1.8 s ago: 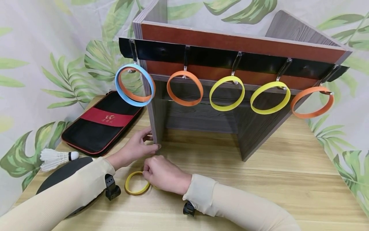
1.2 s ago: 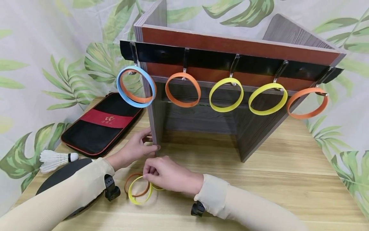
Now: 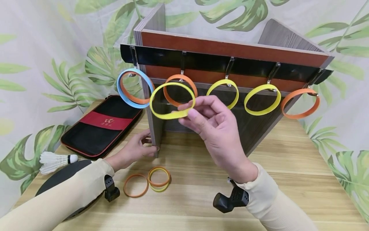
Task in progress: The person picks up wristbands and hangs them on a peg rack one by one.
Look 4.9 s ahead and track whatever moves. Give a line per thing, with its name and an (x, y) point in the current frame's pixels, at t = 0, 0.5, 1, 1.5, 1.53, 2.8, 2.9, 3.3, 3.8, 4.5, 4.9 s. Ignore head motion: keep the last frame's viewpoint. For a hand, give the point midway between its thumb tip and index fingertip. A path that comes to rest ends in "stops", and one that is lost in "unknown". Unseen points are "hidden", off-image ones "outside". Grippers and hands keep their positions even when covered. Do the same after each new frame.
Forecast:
yellow wristband: (172, 101) (183, 87) (182, 93) (179, 92) stops
orange wristband: (159, 177) (159, 177) (159, 177) (159, 177) (159, 177) (159, 177) (159, 177) (159, 177) (161, 176) (168, 156) (190, 121)
right hand: (183, 110) (191, 99) (186, 107) (180, 114) (178, 115) (161, 174) (161, 174) (161, 170) (160, 167) (173, 151) (198, 122)

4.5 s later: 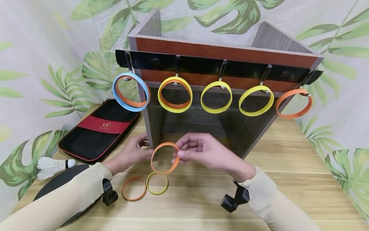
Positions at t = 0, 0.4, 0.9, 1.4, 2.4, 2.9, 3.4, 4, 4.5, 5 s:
orange wristband: (165, 158) (187, 123) (208, 101) (217, 94) (215, 98) stops
right hand: (171, 153) (193, 124) (217, 106) (219, 105) (209, 115) (175, 140) (158, 164) (152, 172) (153, 173) (159, 176)

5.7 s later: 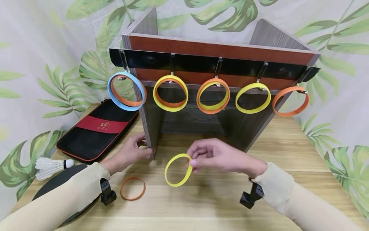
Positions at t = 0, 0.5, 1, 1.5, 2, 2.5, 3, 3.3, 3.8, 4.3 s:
yellow wristband: (179, 170) (223, 125) (253, 98) stops
orange wristband: (133, 189) (133, 189) (133, 189) (133, 189) (133, 189) (133, 189) (133, 189) (133, 188) (132, 190) (139, 193)
right hand: (183, 162) (227, 127) (253, 107) (253, 109) (244, 117) (190, 153) (146, 175) (134, 178) (134, 180) (137, 181)

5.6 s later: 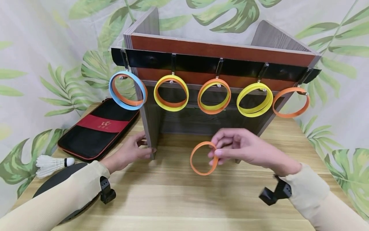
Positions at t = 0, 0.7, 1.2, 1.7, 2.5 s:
orange wristband: (204, 158) (280, 116) (301, 98) (296, 104) (293, 103)
right hand: (207, 152) (283, 114) (304, 101) (296, 109) (287, 125)

